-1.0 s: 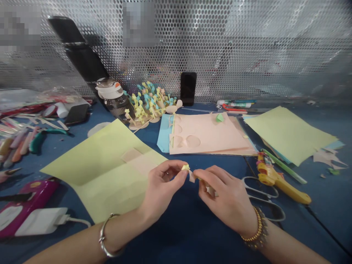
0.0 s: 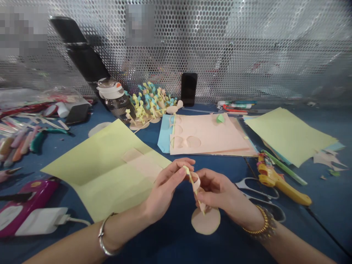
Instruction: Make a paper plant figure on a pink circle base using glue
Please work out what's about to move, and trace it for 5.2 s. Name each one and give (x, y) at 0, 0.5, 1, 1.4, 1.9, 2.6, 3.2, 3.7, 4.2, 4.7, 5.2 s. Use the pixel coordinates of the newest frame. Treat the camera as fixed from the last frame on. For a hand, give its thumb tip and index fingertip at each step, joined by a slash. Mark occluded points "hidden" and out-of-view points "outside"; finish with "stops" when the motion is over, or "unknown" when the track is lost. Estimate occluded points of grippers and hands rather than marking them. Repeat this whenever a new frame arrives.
yellow and pink paper plant figure with round base: (197, 191) (197, 185) (196, 184) (196, 183) (196, 182) (197, 181) (191, 178) (192, 180) (195, 178) (193, 173) (190, 169)
left hand: (185, 167)/(193, 174) (182, 166)/(192, 168) (185, 168)/(188, 171) (185, 167)/(188, 169) (185, 168)/(187, 169) (194, 174)/(195, 175) (188, 167)/(189, 174) (189, 168)/(191, 175) (194, 173)/(195, 173) (195, 171)/(195, 172) (191, 166)/(193, 166)
right hand: (195, 199)/(192, 185) (192, 193)/(195, 187) (191, 190)/(193, 186) (190, 190)/(194, 186) (191, 189)/(194, 186) (192, 184)/(191, 182) (193, 183)/(190, 180) (193, 183)/(191, 185) (193, 183)/(193, 183) (198, 175)/(196, 175) (195, 182)/(193, 173)

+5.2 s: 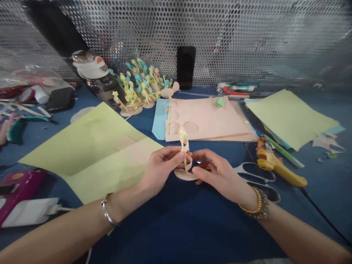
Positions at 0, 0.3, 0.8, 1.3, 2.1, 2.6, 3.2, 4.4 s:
yellow and pink paper plant figure with round base: (185, 155) (189, 159) (189, 160) (190, 159) (190, 160) (188, 163) (188, 163) (190, 159)
left hand: (186, 152)/(189, 152) (190, 157)/(193, 157) (191, 159)/(187, 152) (191, 159)/(186, 149) (193, 162)/(187, 155) (189, 157)/(189, 157) (188, 156)/(184, 159) (191, 158)/(189, 158)
right hand: (191, 169)/(189, 159) (189, 174)/(186, 155) (189, 173)/(191, 157) (189, 171)/(190, 167) (190, 170)/(190, 168) (188, 177)/(190, 173) (187, 175)/(190, 173) (190, 169)/(191, 167)

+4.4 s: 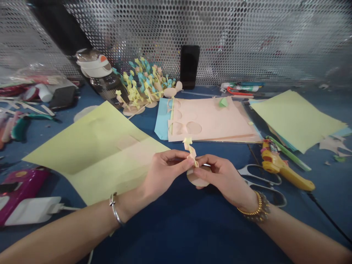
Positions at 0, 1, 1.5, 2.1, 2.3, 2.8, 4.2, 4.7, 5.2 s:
left hand: (195, 159)/(193, 159) (194, 161)/(191, 159) (194, 161)/(192, 158) (193, 160)/(190, 158) (193, 161)/(190, 158) (194, 161)/(188, 160) (194, 157)/(192, 158) (189, 153)/(191, 154) (194, 160)/(196, 158)

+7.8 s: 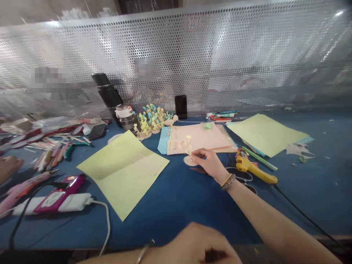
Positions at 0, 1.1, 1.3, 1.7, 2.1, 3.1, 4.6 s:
yellow and pink paper plant figure with round base: (190, 151) (179, 153) (183, 153) (187, 158) (189, 158) (187, 160) (186, 157)
left hand: (227, 240)/(236, 258) (182, 158)/(182, 154) (184, 161)/(184, 157) (186, 165)/(186, 156) (186, 164)/(186, 153) (186, 166)/(187, 155) (186, 163)/(185, 155)
right hand: (190, 155)/(190, 154) (184, 156)/(183, 156) (188, 154)/(186, 155) stops

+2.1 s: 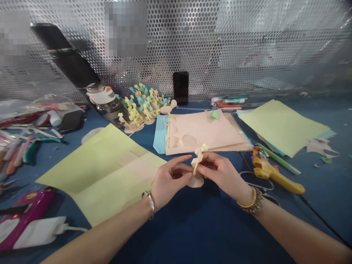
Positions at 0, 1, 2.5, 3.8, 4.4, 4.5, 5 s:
yellow and pink paper plant figure with round base: (197, 164) (194, 167) (192, 163) (192, 165) (194, 166) (194, 166) (190, 173)
left hand: (194, 174)/(192, 157) (193, 176)/(192, 159) (192, 171)/(190, 158) (193, 174)/(191, 159) (194, 174)/(193, 161) (192, 171)/(192, 160) (185, 162)/(189, 171)
right hand: (197, 167)/(196, 165) (196, 169)/(196, 165) (195, 166)/(193, 164) (193, 170)/(192, 170) (195, 168)/(194, 169) (194, 168)/(194, 169) (191, 175)/(191, 176)

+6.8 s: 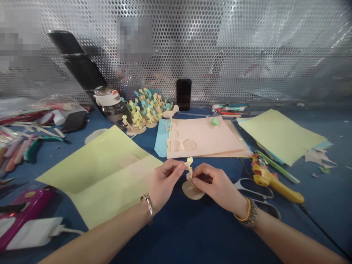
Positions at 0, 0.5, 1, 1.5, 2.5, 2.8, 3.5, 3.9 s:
left hand: (184, 164)/(188, 168) (192, 172)/(192, 170) (189, 172)/(189, 177) (189, 174)/(190, 173) (188, 175)/(188, 176) (189, 174)/(188, 176) (186, 170)/(186, 173) (186, 169)/(186, 172)

